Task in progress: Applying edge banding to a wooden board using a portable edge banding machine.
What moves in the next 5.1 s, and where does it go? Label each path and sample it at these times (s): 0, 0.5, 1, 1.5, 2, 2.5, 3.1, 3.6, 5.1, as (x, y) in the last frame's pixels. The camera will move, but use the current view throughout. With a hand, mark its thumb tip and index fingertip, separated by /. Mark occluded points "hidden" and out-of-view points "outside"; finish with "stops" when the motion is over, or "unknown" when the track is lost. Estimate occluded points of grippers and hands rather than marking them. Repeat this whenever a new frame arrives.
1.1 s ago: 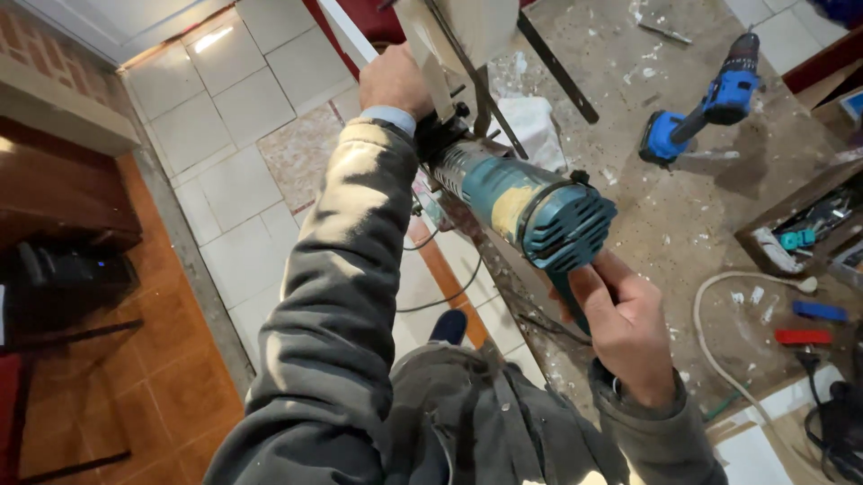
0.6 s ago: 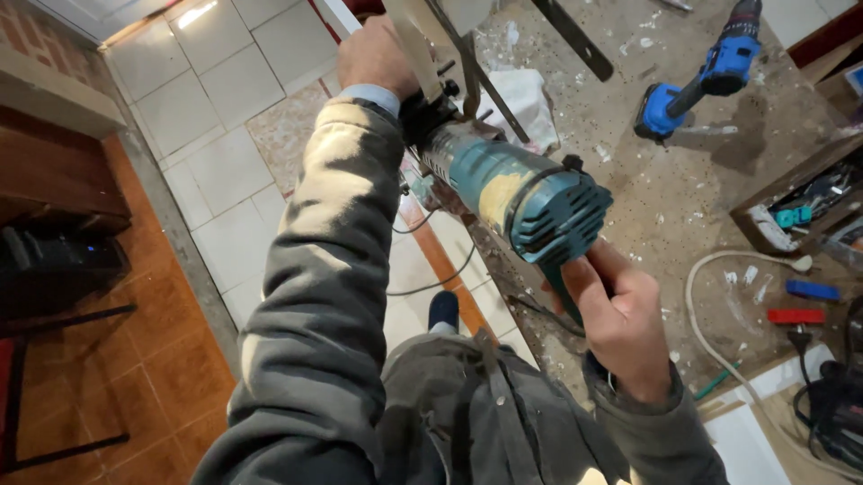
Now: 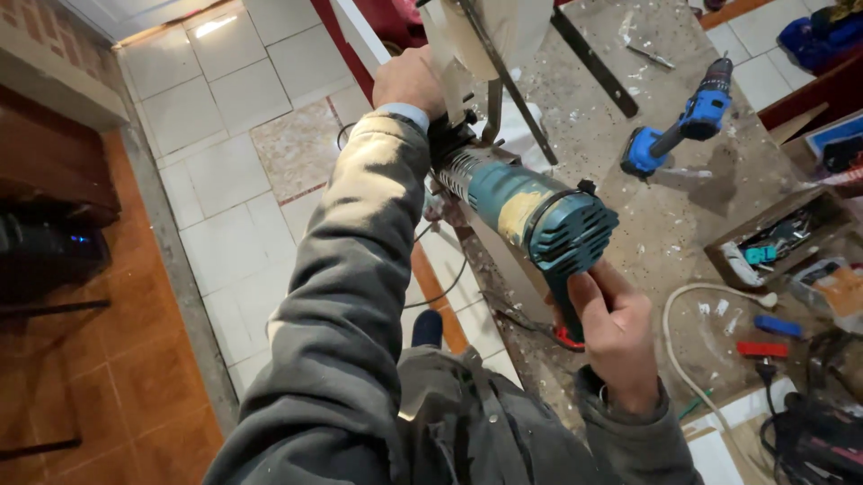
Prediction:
portable edge banding machine with teal heat gun and tape roll: (491, 185) (493, 185) (493, 186) (489, 190) (488, 193) (492, 193) (489, 193) (491, 197) (521, 234)
left hand: (450, 78)/(439, 71) (454, 84)/(440, 70) (439, 83)/(430, 72) (448, 91)/(435, 81) (459, 88)/(445, 73) (460, 88)/(444, 72) (454, 95)/(439, 82) (450, 96)/(435, 86) (470, 115)/(457, 111)
right hand: (580, 274)/(557, 271) (583, 275)/(560, 264) (585, 279)/(560, 263) (579, 275)/(554, 262) (577, 274)/(555, 256) (581, 277)/(560, 258) (576, 279)/(555, 263) (578, 281)/(555, 265) (625, 329)/(602, 326)

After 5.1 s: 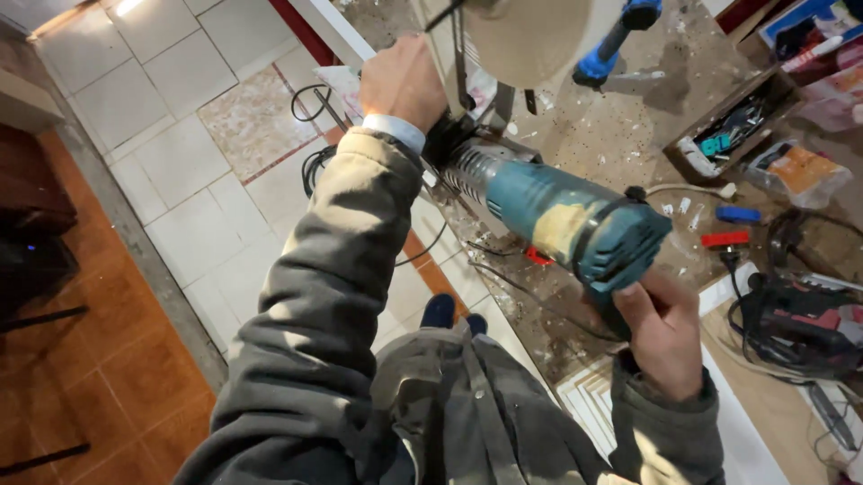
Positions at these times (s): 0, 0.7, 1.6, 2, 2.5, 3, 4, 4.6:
portable edge banding machine with teal heat gun and tape roll: (512, 191) (521, 215) (526, 212) (524, 211) (527, 211) stops
left hand: (452, 65)/(437, 61) (451, 104)/(435, 68) (475, 98)/(446, 65) (472, 93)/(445, 64) (474, 92)/(445, 61) (461, 90)/(442, 70) (472, 91)/(447, 73) (459, 84)/(455, 71)
right hand: (623, 281)/(599, 281) (624, 311)/(600, 311) (632, 310)/(603, 309) (626, 308)/(598, 307) (631, 307)/(603, 304) stops

